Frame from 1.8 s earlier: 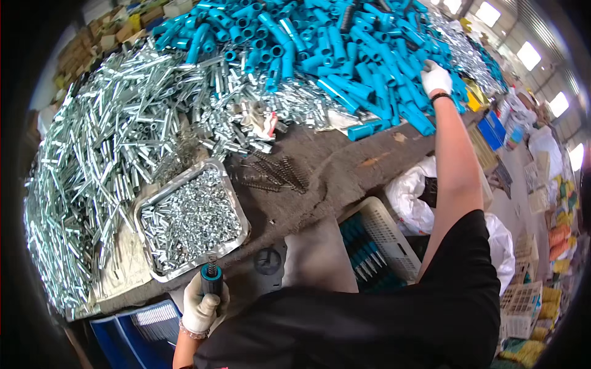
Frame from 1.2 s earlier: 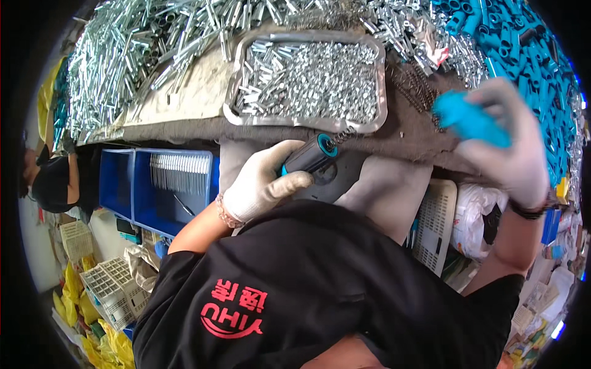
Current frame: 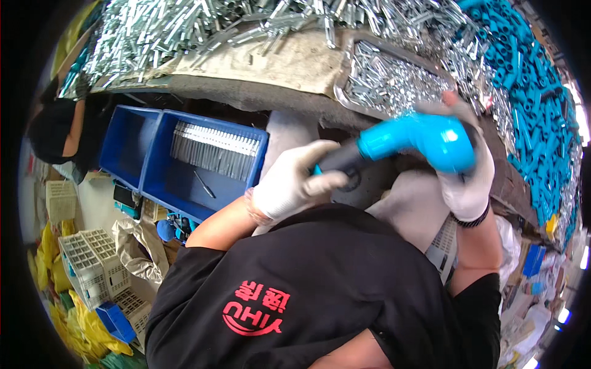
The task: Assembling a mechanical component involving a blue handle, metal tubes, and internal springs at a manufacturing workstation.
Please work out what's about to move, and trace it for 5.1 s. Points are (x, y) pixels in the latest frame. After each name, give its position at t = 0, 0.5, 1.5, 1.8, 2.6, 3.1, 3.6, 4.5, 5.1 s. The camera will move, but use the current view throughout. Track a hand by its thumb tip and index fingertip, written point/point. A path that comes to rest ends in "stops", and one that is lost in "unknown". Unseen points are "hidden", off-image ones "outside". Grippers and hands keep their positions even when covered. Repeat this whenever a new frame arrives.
black and teal tool barrel: (331, 164) (350, 189) (380, 189) (359, 168) (344, 167) (290, 139) (318, 145) (305, 163) (310, 168)
teal pistol-grip handle: (427, 136) (429, 181) (451, 172) (430, 154) (335, 216) (222, 151) (247, 147) (219, 164) (222, 166)
short metal nozzle: hidden hidden hidden hidden hidden hidden (411, 156) (376, 171) (380, 180)
left hand: (347, 187)/(338, 152) (353, 204)/(355, 180) (382, 200)/(383, 179) (366, 182)/(365, 163) (353, 184)/(356, 172) (282, 123)/(308, 121) (319, 135)/(338, 132) (324, 169)/(331, 156) (333, 173)/(342, 164)
right hand: (437, 152)/(439, 96) (470, 165)/(456, 130) (467, 143)/(457, 131) (450, 170)/(451, 133) (413, 155)/(435, 123) (456, 85)/(462, 84) (410, 162)/(415, 142) (380, 178)/(377, 174) (378, 188)/(373, 171)

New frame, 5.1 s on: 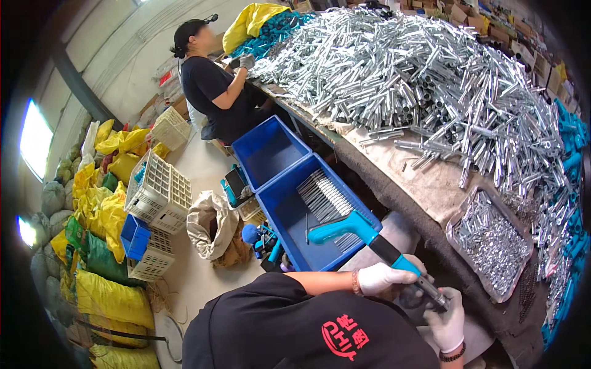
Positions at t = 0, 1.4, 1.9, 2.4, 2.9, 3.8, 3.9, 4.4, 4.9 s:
right hand: (436, 307)/(441, 292) (444, 303)/(451, 296) (441, 306)/(450, 297) (448, 297)/(445, 301) (449, 300)/(446, 302) (440, 308)/(450, 297) (436, 309)/(447, 298) (442, 305)/(442, 305) (434, 311)/(446, 299)

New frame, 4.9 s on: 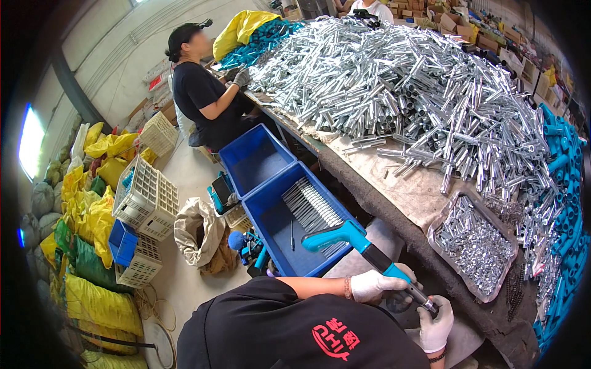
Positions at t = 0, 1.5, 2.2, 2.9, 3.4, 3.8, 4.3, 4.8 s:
black and teal tool barrel: (393, 272) (393, 274) (394, 273) (411, 269) (438, 297) (423, 305) (425, 309) (413, 298)
teal pistol-grip handle: (339, 233) (341, 233) (341, 232) (378, 184) (488, 309) (455, 333) (442, 321) (420, 308)
short metal nozzle: (431, 307) (429, 309) (428, 309) (422, 303) (416, 302) (413, 301) (409, 300) hidden
left hand: (406, 283)/(414, 281) (406, 286)/(414, 284) (406, 285)/(413, 284) (426, 299)/(423, 295) (440, 315)/(446, 305) (413, 308)/(420, 298) (411, 265)/(420, 261) (425, 288)/(439, 285)
right hand: (419, 313)/(431, 301) (415, 313)/(427, 303) (414, 313)/(426, 303) (414, 309)/(408, 307) (435, 317)/(445, 299) (452, 332)/(460, 322) (437, 314)/(441, 321) (418, 317)/(425, 303)

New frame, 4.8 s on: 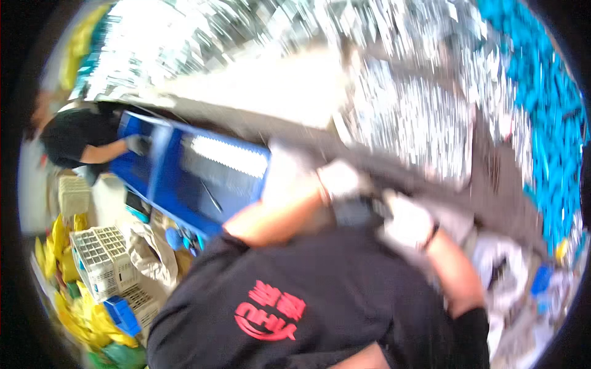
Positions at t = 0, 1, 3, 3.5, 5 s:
left hand: (376, 190)/(391, 179) (375, 208)/(378, 201) (373, 212)/(377, 204) stops

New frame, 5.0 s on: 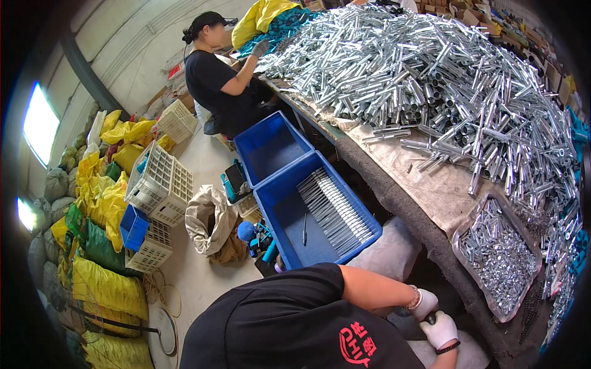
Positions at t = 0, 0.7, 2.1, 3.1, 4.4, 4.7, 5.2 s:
teal pistol-grip handle: (430, 318) (429, 318) (428, 316) hidden outside outside outside
short metal nozzle: hidden hidden hidden hidden (508, 357) (527, 330) hidden
right hand: (422, 324)/(433, 323) (420, 324)/(431, 321) (420, 323)/(430, 322) (418, 316)/(421, 316) outside outside outside

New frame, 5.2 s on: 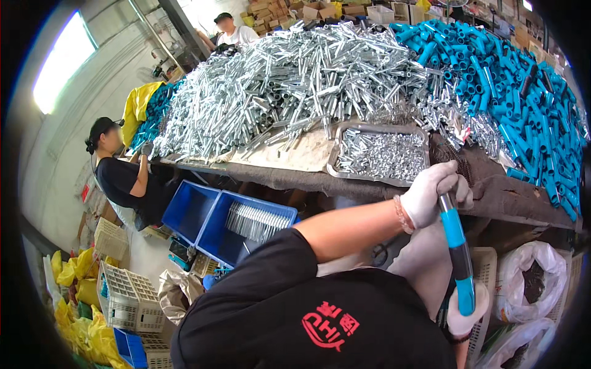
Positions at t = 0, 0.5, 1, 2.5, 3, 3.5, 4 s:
black and teal tool barrel: (452, 231) (451, 219) (446, 229) (461, 312) (433, 315) hidden hidden
teal pistol-grip handle: (465, 300) (457, 288) (458, 302) (478, 318) (433, 341) hidden hidden
left hand: (455, 158)/(439, 190) (436, 122)/(436, 159) (432, 127)/(429, 160) (446, 289)/(471, 256) (362, 231)/(367, 229) (358, 248)/(362, 245) (337, 235)/(345, 228)
right hand: (458, 293)/(473, 285) (445, 283)/(449, 279) (443, 292)/(469, 278) (458, 317)/(463, 319) (427, 345)/(435, 344) (437, 325)/(447, 323) (406, 93)/(409, 89)

